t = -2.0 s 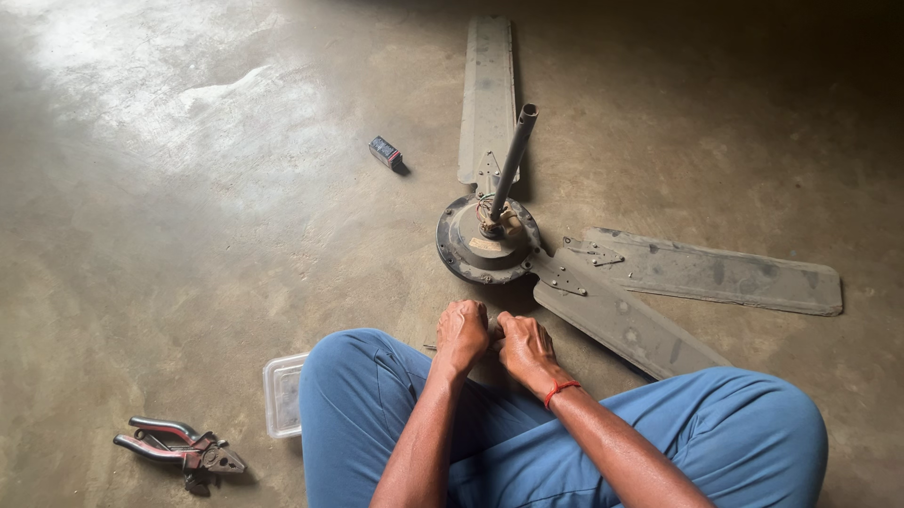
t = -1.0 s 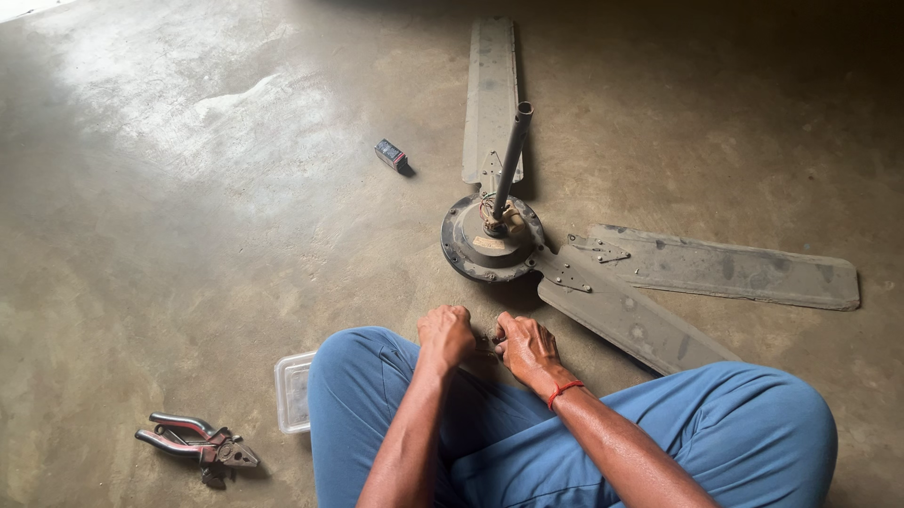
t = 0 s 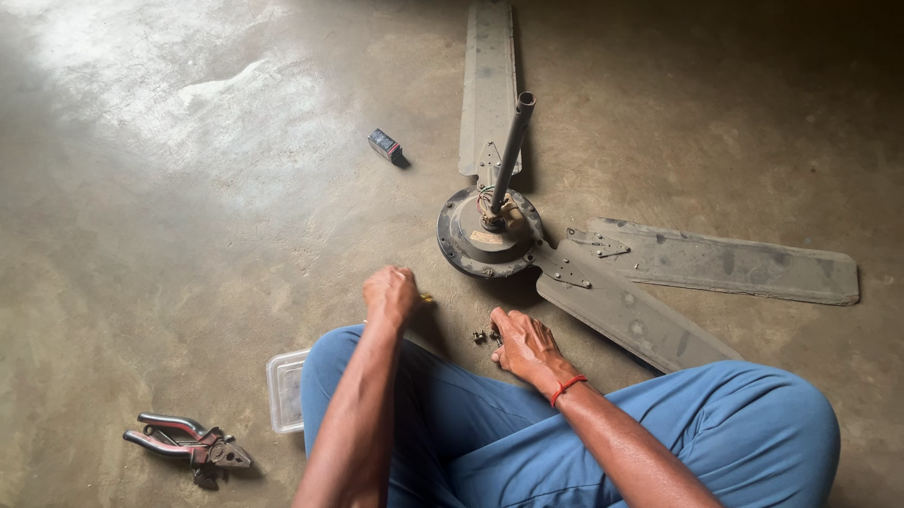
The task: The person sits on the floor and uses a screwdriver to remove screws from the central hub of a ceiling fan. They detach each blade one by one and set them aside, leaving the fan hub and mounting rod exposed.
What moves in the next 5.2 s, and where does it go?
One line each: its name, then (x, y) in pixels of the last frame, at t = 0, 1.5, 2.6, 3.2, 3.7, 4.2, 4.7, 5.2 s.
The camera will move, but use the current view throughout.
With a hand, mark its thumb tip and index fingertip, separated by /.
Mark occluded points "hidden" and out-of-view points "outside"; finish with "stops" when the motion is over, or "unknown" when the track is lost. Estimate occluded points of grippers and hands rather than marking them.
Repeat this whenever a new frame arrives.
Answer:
yellow-handled screwdriver: (421, 296) (383, 302) stops
black-handled screwdriver: hidden hidden (578, 299) (598, 247) (646, 230) (720, 215) (736, 215) (723, 220)
dusty grey fan blade: (634, 316) (634, 316) (634, 316) (661, 319) (651, 297) (725, 250) (712, 254) (723, 251)
left hand: (398, 277)/(401, 292) (443, 313)/(442, 313) (537, 328)/(547, 327) (552, 282)/(559, 282) (565, 269)/(577, 270) (603, 246)/(613, 241) (607, 256)/(616, 252) (599, 282)/(599, 283)
right hand: (497, 354)/(498, 326) (457, 308)/(454, 311) (578, 282)/(580, 266) (581, 253)/(588, 232) (626, 231)/(632, 219) (688, 196)/(703, 186) (704, 192)/(719, 184) (691, 202)/(701, 194)

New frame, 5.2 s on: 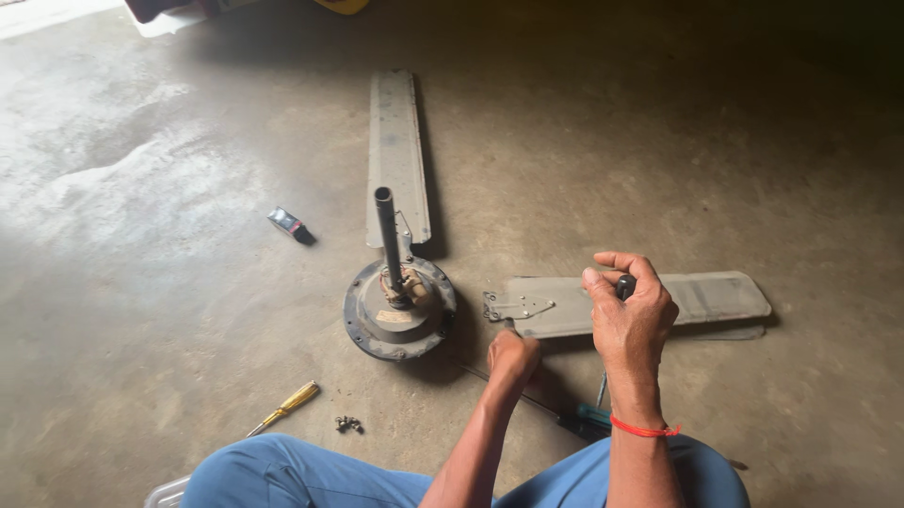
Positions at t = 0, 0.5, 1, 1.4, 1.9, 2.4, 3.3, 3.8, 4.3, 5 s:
black-handled screwdriver: (624, 289) (528, 300) (477, 302) (468, 311) (454, 335) (492, 328) (524, 314) (542, 305) hidden hidden
ceiling fan hub with mounting rod: (400, 309) (400, 309) (400, 311) (403, 311) (392, 307) (375, 307) (380, 301) (384, 298) (387, 297) (387, 315)
left hand: (526, 343)/(528, 342) (426, 328)/(429, 311) (410, 245)/(388, 216) (398, 250)/(389, 237) (377, 261)/(382, 240) (374, 255)/(368, 247) (383, 257)/(375, 247) (385, 273)/(379, 229) (329, 315)/(311, 304) (351, 349)/(339, 329)
right hand: (591, 272)/(600, 262) (510, 302)/(516, 285) (457, 305)/(465, 303) (452, 317)/(462, 314) (433, 342)/(443, 349) (470, 329)/(477, 342) (511, 303)/(525, 288) (486, 310)/(490, 293) (437, 290)/(440, 269) (438, 315)/(427, 287)

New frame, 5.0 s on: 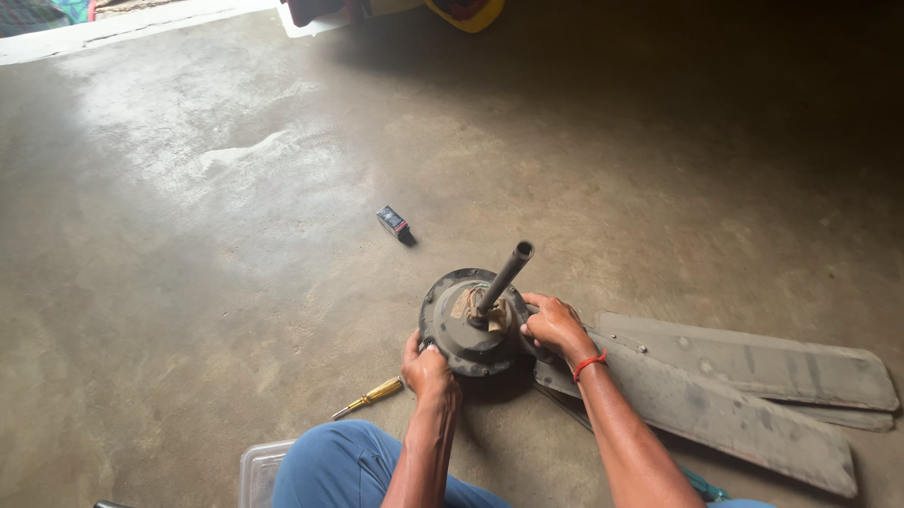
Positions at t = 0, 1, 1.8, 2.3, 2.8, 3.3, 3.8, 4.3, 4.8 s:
black-handled screwdriver: hidden (584, 307) (561, 313) (552, 316) (539, 315) stops
ceiling fan hub with mounting rod: (475, 320) (472, 329) (470, 330) (464, 329) (458, 336) (461, 336) (473, 328) stops
left hand: (434, 345)/(425, 325) (448, 346)/(419, 314) (476, 347)/(452, 291) (475, 348)/(451, 292) (498, 328)/(479, 266) (473, 304)/(447, 263) (427, 313)/(427, 320) (426, 309)/(426, 315) (426, 298)/(428, 309)
right hand: (527, 329)/(517, 300) (582, 266)/(582, 265) (548, 289)/(555, 290) (537, 300)/(554, 305) (555, 300)/(557, 317) (554, 310)/(565, 320) (556, 315)/(569, 324) (555, 318)/(568, 326) (573, 312)/(578, 317)

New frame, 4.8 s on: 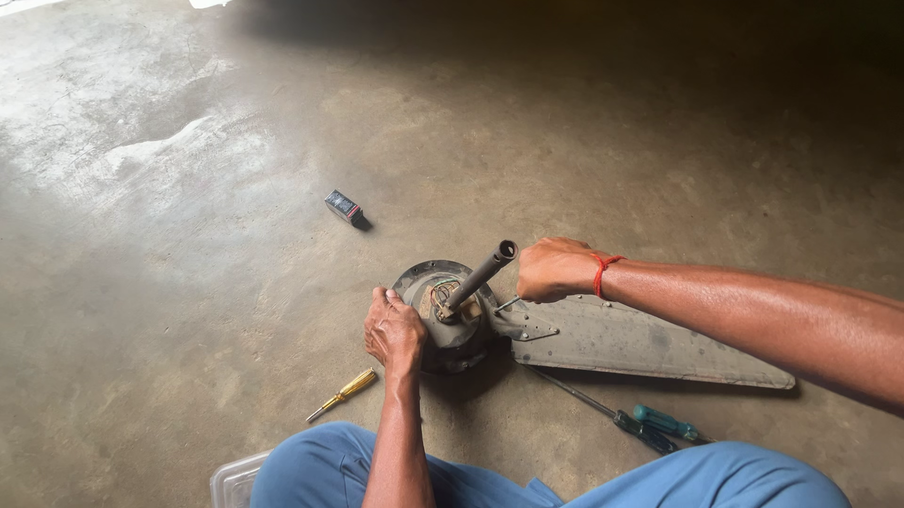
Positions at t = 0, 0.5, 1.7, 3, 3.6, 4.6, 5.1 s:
black-handled screwdriver: (516, 299) (514, 299) (513, 303) (515, 296) (520, 291) (521, 285) (523, 282)
left hand: (390, 291)/(394, 302) (389, 290)/(393, 298) (389, 294)/(392, 305) (390, 301)/(383, 306) (398, 321)/(375, 305) stops
right hand: (545, 290)/(550, 293) (538, 292)/(544, 290) (509, 290)/(519, 280) (511, 284)/(523, 274) (510, 276)/(504, 242) (526, 269)/(514, 240) (530, 269)/(518, 239)

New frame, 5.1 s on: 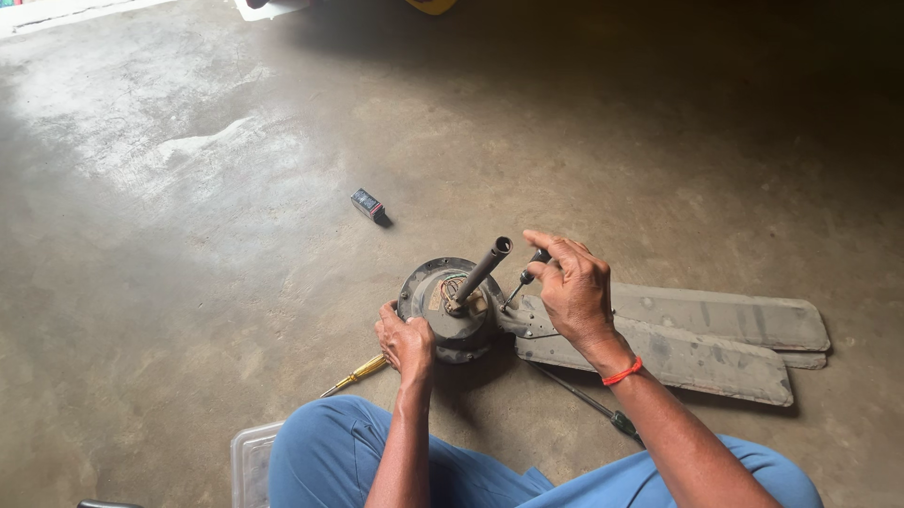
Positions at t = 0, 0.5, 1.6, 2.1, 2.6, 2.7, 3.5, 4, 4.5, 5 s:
black-handled screwdriver: (528, 275) (541, 281) (530, 296) (529, 299) (530, 312) (531, 313) (531, 325) (530, 317) stops
left hand: (412, 320)/(392, 304) (412, 318)/(394, 305) (409, 312)/(399, 305) (410, 312)/(401, 305) (409, 313)/(401, 306) (408, 314)/(399, 305) (401, 298)/(403, 310) stops
right hand: (535, 264)/(525, 235) (547, 275)/(538, 253) (532, 286)/(533, 270) (530, 291)/(533, 276) (537, 302)/(548, 298) (539, 302)/(547, 302) (537, 320)/(556, 340) (540, 312)/(558, 323) (554, 315)/(565, 321) (541, 318)/(563, 328)

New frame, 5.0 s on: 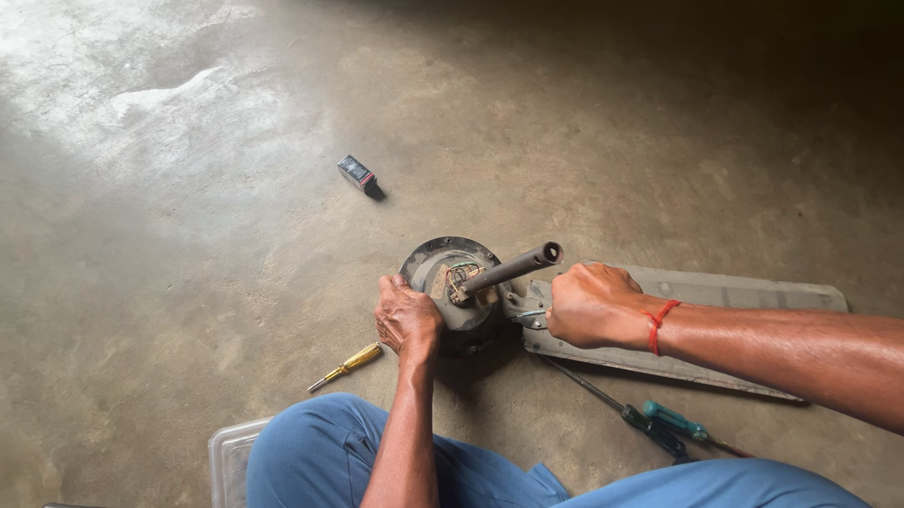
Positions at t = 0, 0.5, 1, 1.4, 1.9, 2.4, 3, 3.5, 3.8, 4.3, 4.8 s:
black-handled screwdriver: (542, 312) (535, 316) (541, 315) (546, 302) (547, 300) (543, 303) (548, 298) stops
left hand: (398, 278)/(404, 291) (399, 278)/(405, 290) (401, 278)/(405, 289) (401, 282)/(403, 293) (414, 309)/(394, 306) (413, 312)/(394, 305) (410, 309)/(395, 301) (414, 309)/(397, 307) (420, 313)/(396, 308) (431, 320)/(396, 312) (435, 335)/(400, 320)
right hand: (559, 315)/(582, 327) (566, 324)/(572, 320) (536, 329)/(556, 310) (530, 294)/(552, 275) (548, 284)/(580, 300) (566, 296)/(549, 300) (537, 295)/(532, 270) (551, 281)/(549, 254) (565, 278)/(562, 249) (565, 277)/(558, 256) (550, 287)/(549, 265)

